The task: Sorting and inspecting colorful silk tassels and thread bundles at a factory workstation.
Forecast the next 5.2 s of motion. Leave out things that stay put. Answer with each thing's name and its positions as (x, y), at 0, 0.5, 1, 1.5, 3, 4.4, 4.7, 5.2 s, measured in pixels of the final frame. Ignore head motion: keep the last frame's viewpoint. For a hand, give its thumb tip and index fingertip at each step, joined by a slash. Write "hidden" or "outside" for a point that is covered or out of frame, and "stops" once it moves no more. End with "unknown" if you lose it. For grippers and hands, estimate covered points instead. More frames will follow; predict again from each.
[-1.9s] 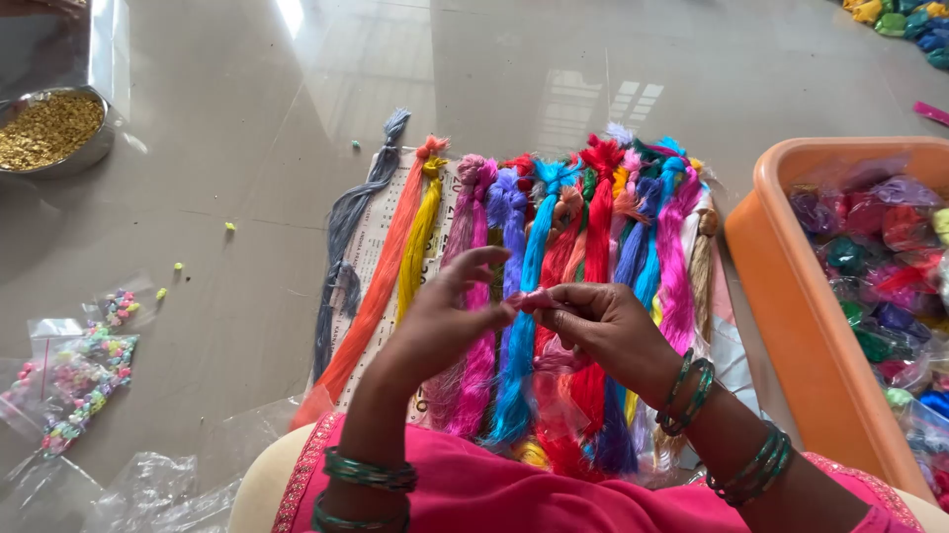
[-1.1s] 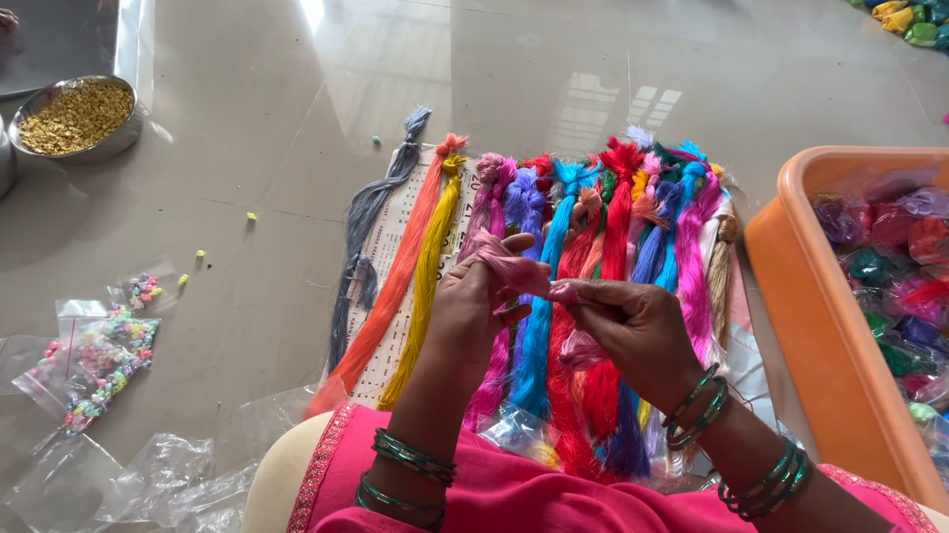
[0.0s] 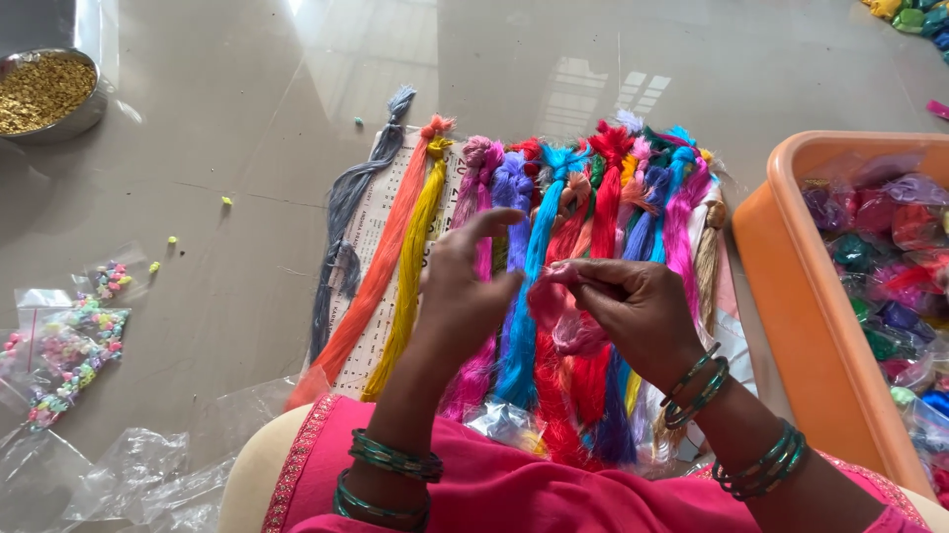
light pink silk thread bundle: (558, 308) (569, 277) (541, 247) (556, 245) (530, 373) outside stops
left hand: (517, 272)/(520, 219) (536, 259)/(554, 249) (413, 218)/(437, 211) (428, 238)/(444, 234) (384, 386)/(406, 375) (294, 518)/(258, 491) (306, 462)/(268, 474) (244, 426)/(226, 440)
right hand: (573, 284)/(560, 266) (564, 296)/(550, 274) (654, 278)/(628, 281) (714, 240)/(662, 236) (653, 340)/(634, 334) (641, 488)/(615, 466) (850, 487)/(927, 473) (920, 433)/(930, 440)

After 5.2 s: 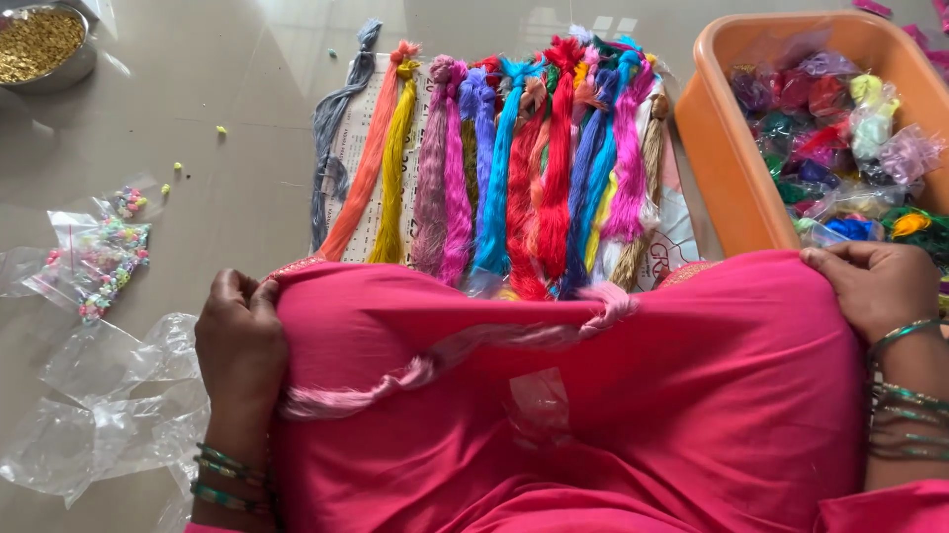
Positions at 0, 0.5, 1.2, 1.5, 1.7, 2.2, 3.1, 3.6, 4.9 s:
light pink silk thread bundle: (463, 342) (463, 342) (478, 356) (486, 310) (525, 218) (535, 117) (549, 124) (555, 136) (536, 150)
left hand: (269, 281)/(257, 294) (269, 284)/(255, 296) (405, 400)/(371, 328) (371, 335)/(355, 313) (356, 240)/(372, 241) (396, 136)/(416, 125) (361, 115)/(415, 132) (396, 95)/(463, 130) (519, 171)/(531, 174)
right hand: (810, 254)/(821, 261) (812, 241)/(823, 255) (576, 347)/(559, 314) (627, 294)/(621, 273) (683, 204)/(654, 202) (680, 85)/(653, 89) (729, 77)/(697, 105) (722, 84)/(690, 104) (626, 106)/(611, 103)

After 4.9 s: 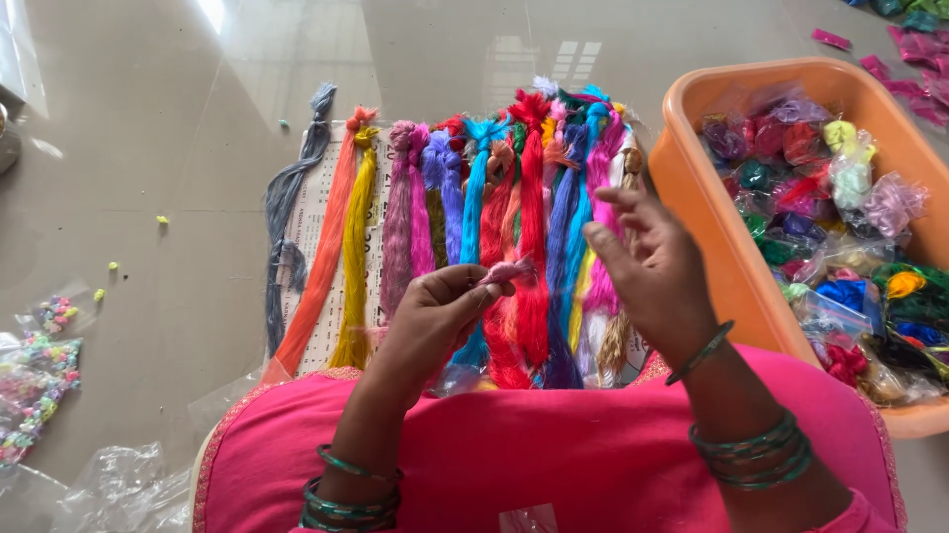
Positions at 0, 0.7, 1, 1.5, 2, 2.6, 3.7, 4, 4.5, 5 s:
light pink silk thread bundle: (507, 274) (503, 285) (504, 271) (520, 282) (508, 275) (490, 282) (496, 281) (527, 241) (563, 237) (562, 261)
left hand: (490, 287)/(505, 285) (490, 284)/(503, 271) (476, 274)/(490, 263) (473, 272)/(483, 261) (470, 272)/(483, 260) (476, 285)/(488, 270) (504, 309)/(495, 272) (432, 272)/(437, 265) (456, 285)/(465, 277) (437, 264)/(448, 255)
right hand: (604, 220)/(586, 209) (556, 263)/(538, 252) (561, 257)/(537, 249) (562, 227)/(509, 235) (551, 245)/(514, 245) (475, 314)/(467, 249) (521, 279)/(511, 255) (639, 206)/(641, 177) (687, 183)/(690, 167) (678, 210)/(660, 203)

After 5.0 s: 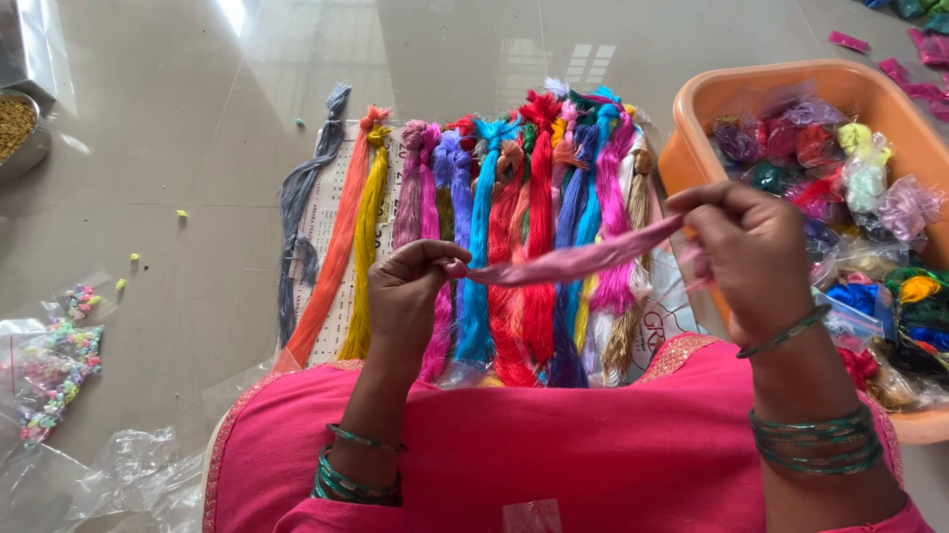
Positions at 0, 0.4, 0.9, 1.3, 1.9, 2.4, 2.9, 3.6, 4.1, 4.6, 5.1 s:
light pink silk thread bundle: (575, 261) (503, 336) (490, 291) (488, 264) (511, 293) (507, 304) (512, 306) (507, 311) (498, 311) (502, 333) (506, 331)
left hand: (451, 261)/(462, 253) (468, 264)/(481, 256) (480, 270)/(492, 253) (422, 248)/(417, 226) (510, 286)/(500, 268) (500, 282)/(501, 269) (502, 271)/(501, 269) (499, 272)/(504, 270) (490, 280)/(485, 287) (500, 284)/(491, 292) (506, 296)/(500, 300)
right hand: (693, 211)/(674, 204) (565, 310)/(550, 291) (485, 300)/(505, 264) (523, 281)/(522, 266) (504, 297)/(508, 259) (508, 292)/(507, 256) (511, 285)/(512, 261) (511, 284)/(504, 264) (520, 293)/(504, 269) (498, 315)/(501, 278) (509, 309)/(513, 294)

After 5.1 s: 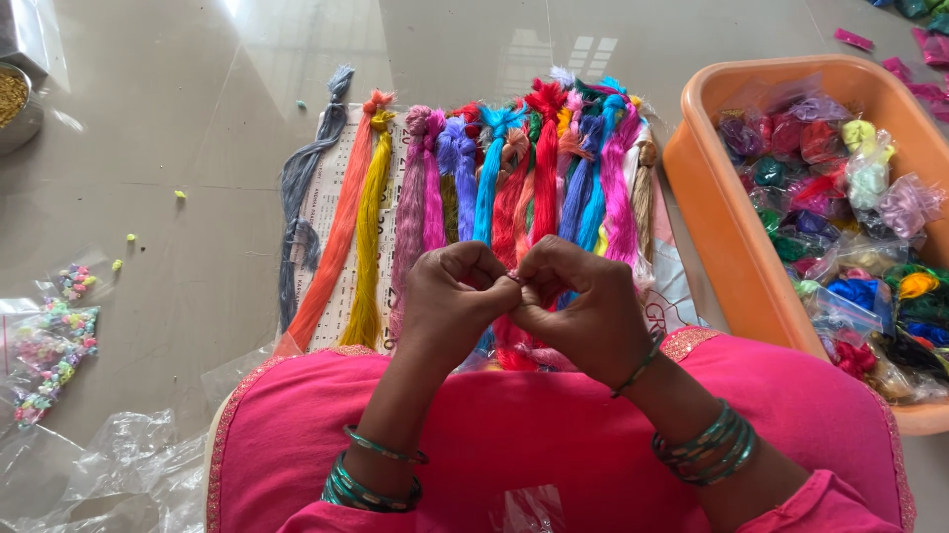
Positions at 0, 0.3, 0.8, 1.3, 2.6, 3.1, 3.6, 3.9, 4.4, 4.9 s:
light pink silk thread bundle: (512, 318) (518, 315) (517, 319) (510, 322) (514, 294) (514, 315) (514, 291) (508, 300) (520, 273) (501, 292)
left hand: (512, 283)/(505, 287) (523, 276)/(518, 280) (521, 277)/(518, 281) (510, 282)/(504, 286) (505, 272)/(500, 291) (513, 294)/(502, 301) (495, 271)/(495, 283) (495, 272)/(491, 285) (480, 260)/(488, 264) (458, 240)/(485, 250)
right hand: (515, 296)/(520, 281) (539, 288)/(536, 275) (535, 293)/(534, 283) (523, 293)/(512, 267) (538, 274)/(527, 250) (514, 316)/(517, 289) (529, 290)/(520, 256) (520, 292)/(509, 267) (557, 272)/(539, 271) (551, 254)/(542, 210)

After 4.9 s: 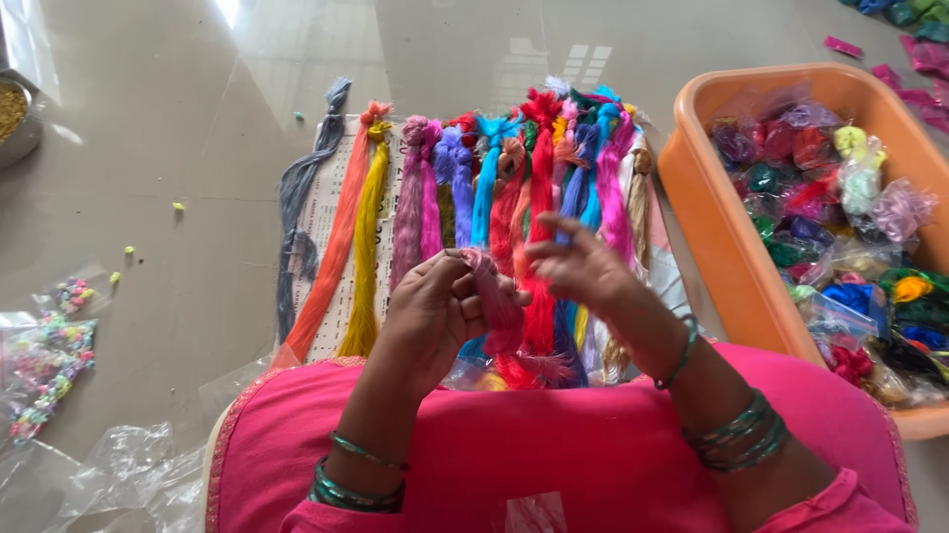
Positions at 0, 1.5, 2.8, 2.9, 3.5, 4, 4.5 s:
light pink silk thread bundle: (500, 303) (528, 269) (516, 330) (526, 316) (555, 292) (537, 282) (558, 227)
left hand: (456, 252)/(484, 262) (364, 254)/(378, 240) (411, 239)/(426, 231) (413, 246)/(427, 236) (549, 332)/(552, 261) (524, 293)/(532, 298) (456, 278)/(476, 278)
right hand: (549, 265)/(540, 221) (659, 232)/(643, 218) (568, 308)/(544, 293) (597, 268)/(588, 252) (564, 300)/(532, 266) (581, 271)/(548, 267) (704, 178)/(693, 166)

